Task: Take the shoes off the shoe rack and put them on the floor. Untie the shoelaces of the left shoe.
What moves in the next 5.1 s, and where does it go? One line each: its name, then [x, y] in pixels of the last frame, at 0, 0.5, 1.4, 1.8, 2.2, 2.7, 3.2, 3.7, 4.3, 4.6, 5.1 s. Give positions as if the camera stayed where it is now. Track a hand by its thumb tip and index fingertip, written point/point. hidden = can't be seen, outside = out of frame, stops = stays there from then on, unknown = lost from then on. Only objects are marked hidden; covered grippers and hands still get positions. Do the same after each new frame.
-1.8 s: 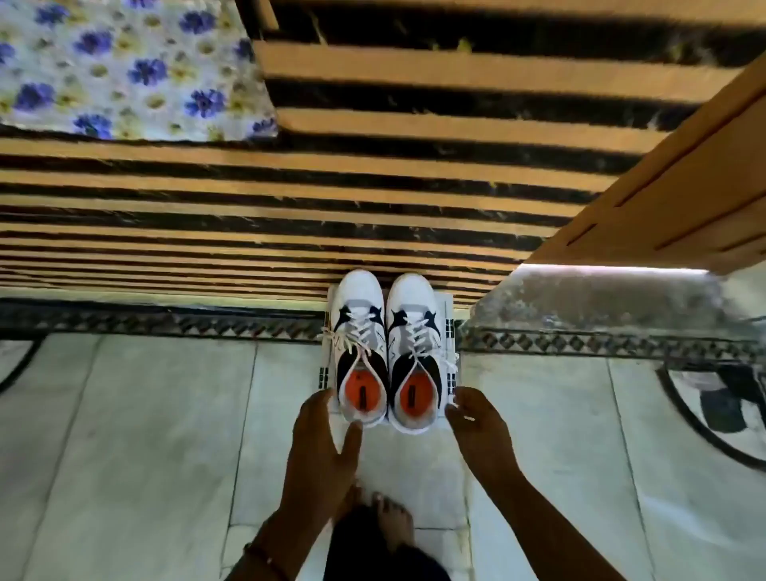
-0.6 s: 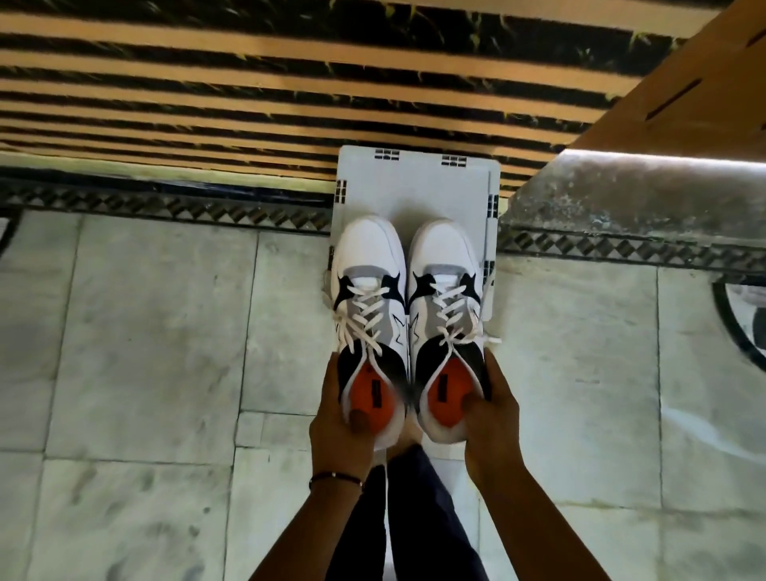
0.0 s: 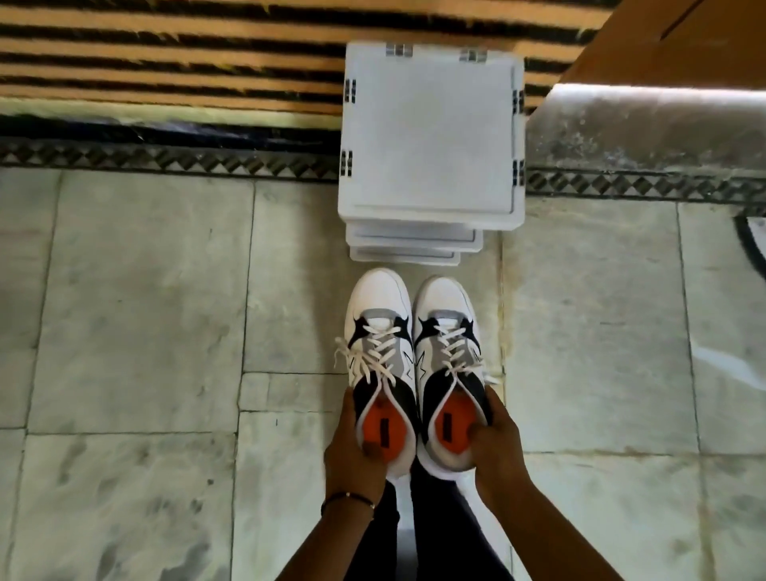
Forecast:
white and black sneaker with orange insole: [381, 371] [383, 336] [382, 354] [384, 361] [381, 372] [379, 369] [380, 374] [379, 368] [379, 369] [378, 371] [378, 379]
white and black sneaker with orange insole: [449, 374] [429, 334] [423, 348] [425, 370] [422, 354] stops
left hand: [375, 439]/[352, 381] [378, 382]/[366, 343] [390, 387]/[385, 350] [394, 407]/[391, 373] [382, 392]/[379, 369] [374, 349]/[380, 350] [370, 359]/[384, 334] [382, 352]/[390, 340] [378, 358]/[382, 346] [372, 355]/[376, 343] [377, 366]/[378, 362]
right hand: [475, 441]/[470, 386] [438, 382]/[442, 346] [433, 383]/[431, 360] [418, 407]/[408, 418] [405, 379]/[398, 372] [386, 357]/[384, 365] [378, 357]/[383, 363] [397, 339]/[403, 333] [382, 357]/[382, 359] [375, 375]/[376, 367] [378, 368]/[384, 375]

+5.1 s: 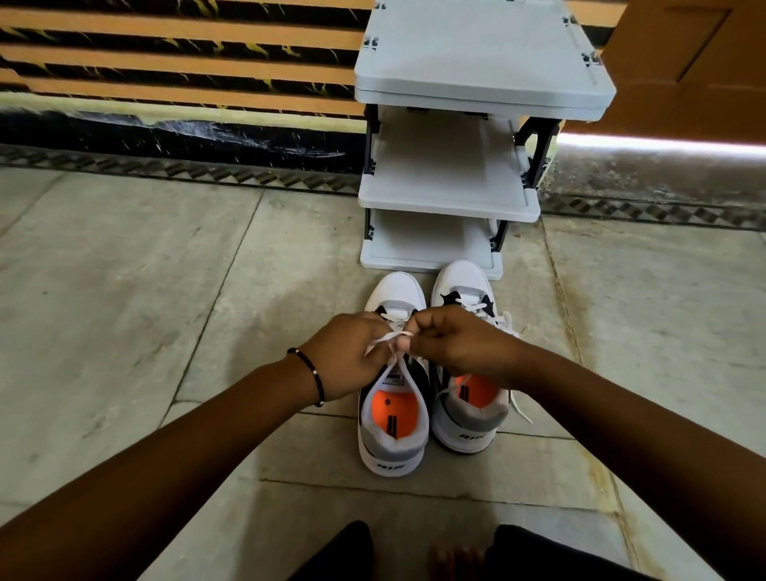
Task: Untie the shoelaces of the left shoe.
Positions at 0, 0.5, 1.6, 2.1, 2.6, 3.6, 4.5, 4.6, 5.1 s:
white and black sneaker with orange insole: [394, 374] [394, 375] [394, 374] [394, 373] [395, 375] [389, 375] [366, 398] [371, 400] [387, 400]
left hand: [395, 340]/[395, 350] [392, 339]/[396, 352] [392, 334]/[401, 331] [322, 345]/[341, 342] [377, 361]/[379, 355] [328, 382]/[337, 370] [364, 339]/[383, 336] [370, 349]/[387, 340] [386, 355]/[374, 333]
right hand: [396, 337]/[406, 355] [407, 345]/[421, 344] [403, 333]/[400, 329] [455, 365]/[434, 354] [417, 371]/[415, 368] [448, 389]/[445, 384] [387, 346]/[377, 334] [388, 350]/[372, 335] [391, 347]/[390, 325]

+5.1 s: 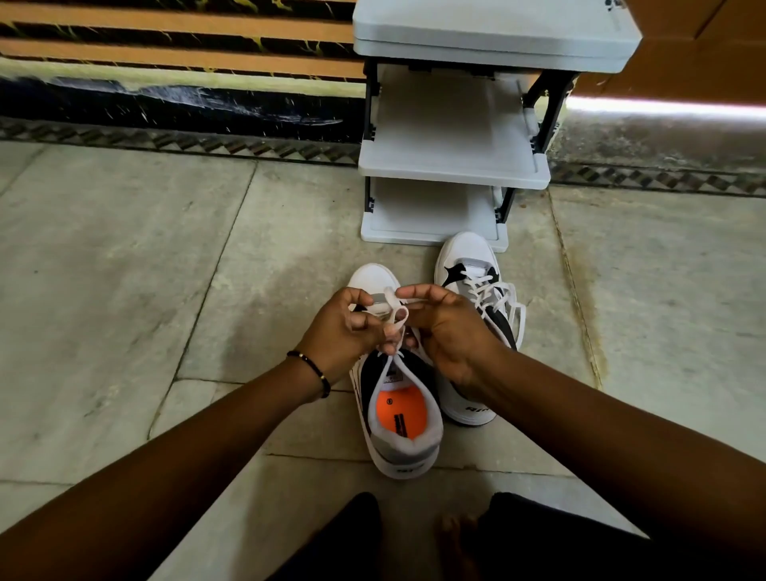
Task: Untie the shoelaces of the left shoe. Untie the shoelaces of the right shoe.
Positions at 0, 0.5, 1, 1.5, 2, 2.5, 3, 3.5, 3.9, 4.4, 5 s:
white and black sneaker with orange insole: [393, 374] [389, 374] [393, 375] [391, 375] [392, 375] [391, 376] [391, 377] [397, 378] [392, 374] [390, 384] [385, 344]
left hand: [391, 328]/[379, 306] [396, 330]/[389, 325] [390, 331]/[391, 332] [389, 335]/[391, 328] [386, 332]/[397, 317] [397, 345]/[396, 315] [376, 328]/[396, 323] [377, 329]/[379, 335] [339, 336]/[337, 337] [381, 369]/[364, 389] [357, 357]/[356, 324]
right hand: [396, 320]/[395, 298] [399, 352]/[381, 334] [395, 321]/[398, 322] [399, 325]/[386, 327] [396, 327]/[384, 332] [393, 340]/[386, 328] [380, 333]/[397, 322] [408, 342]/[405, 320] [444, 361]/[445, 361] [454, 368]/[465, 358] [530, 381]/[489, 382]

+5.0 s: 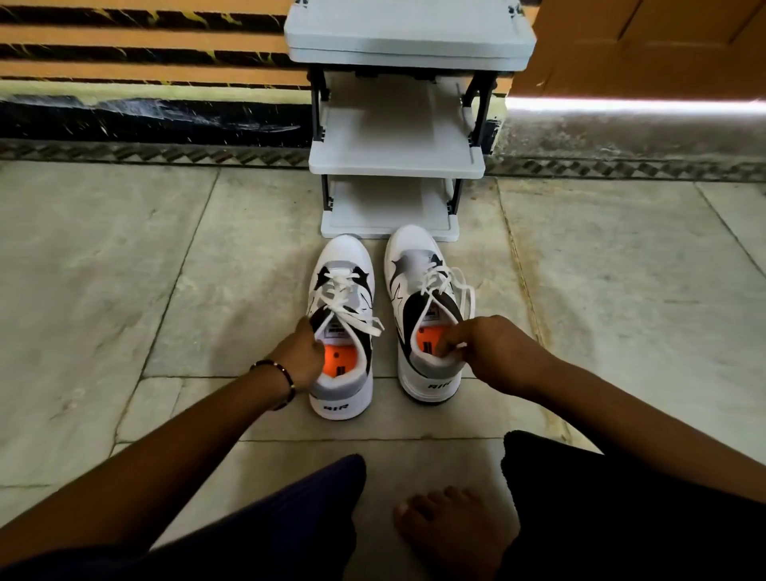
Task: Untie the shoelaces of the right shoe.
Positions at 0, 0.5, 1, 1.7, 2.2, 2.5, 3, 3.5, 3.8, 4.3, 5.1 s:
left hand: [316, 341]/[316, 312] [384, 286]/[378, 270] [431, 287]/[425, 301] [449, 272]/[466, 266] [421, 294]/[437, 290] [427, 303]/[444, 293] [437, 267]/[444, 282] [387, 210]/[398, 227] [341, 221]/[357, 236] [403, 296]/[417, 273] [376, 290]/[390, 303]
right hand: [470, 348]/[434, 352] [493, 302]/[486, 315] [439, 293]/[439, 297] [427, 285]/[431, 286] [440, 265]/[434, 287] [437, 270]/[433, 290] [440, 251]/[434, 264] [464, 243]/[459, 253] [516, 259]/[504, 260] [472, 261]/[464, 262] [483, 301]/[474, 307]

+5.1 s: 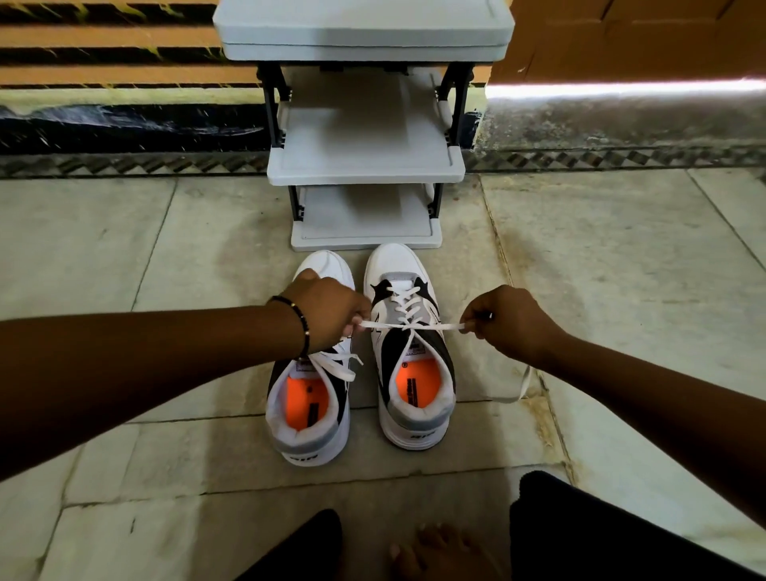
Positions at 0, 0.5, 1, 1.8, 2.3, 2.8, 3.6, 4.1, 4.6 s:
left hand: [349, 317]/[365, 331] [341, 316]/[350, 334] [337, 319]/[351, 325] [394, 313]/[417, 306] [409, 323]/[405, 310] [405, 305]/[398, 309] [397, 308]/[401, 303] [391, 301]/[398, 301] [398, 329]/[401, 306]
right hand: [469, 321]/[459, 327] [472, 327]/[455, 333] [472, 326]/[456, 334] [419, 305]/[399, 293] [406, 323]/[403, 315] [417, 309]/[411, 310] [406, 310]/[392, 310] [408, 305]/[398, 307] [404, 322]/[399, 322]

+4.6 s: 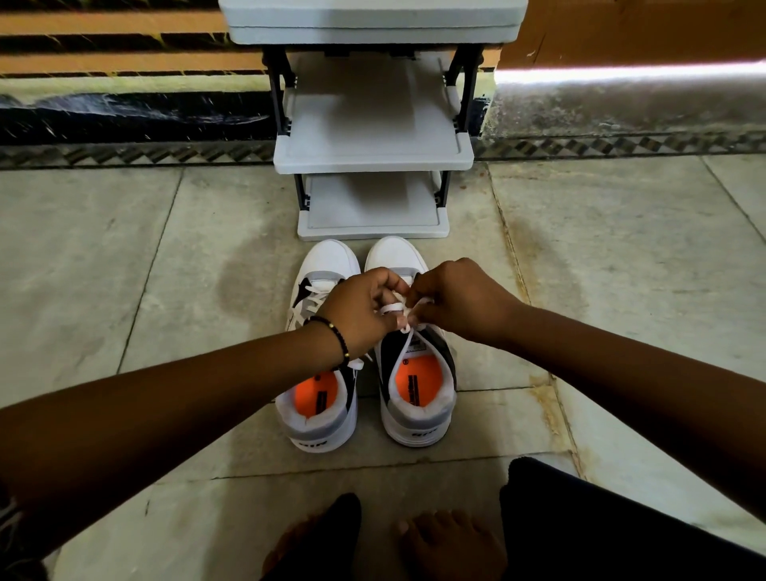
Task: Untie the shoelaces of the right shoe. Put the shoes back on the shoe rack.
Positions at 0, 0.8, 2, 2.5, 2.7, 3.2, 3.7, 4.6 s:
white and black sneaker with orange insole: [320, 347] [320, 347] [320, 347] [320, 347] [320, 347] [320, 347] [326, 364] [303, 293]
white and black sneaker with orange insole: [410, 344] [411, 345] [410, 342] [409, 341] [409, 342] [408, 347] [402, 353] [386, 290]
left hand: [406, 318]/[409, 295] [410, 315]/[400, 322] [400, 300]/[406, 308] [366, 288]/[366, 293] [350, 299]/[352, 308] [299, 324]/[281, 294] [318, 406]/[319, 378] [309, 344]/[296, 305]
right hand: [412, 310]/[407, 311] [422, 297]/[418, 297] [410, 297]/[414, 298] [450, 315]/[438, 313] [454, 324]/[440, 323] [463, 352]/[474, 368] [429, 383]/[438, 403] [395, 320]/[407, 283]

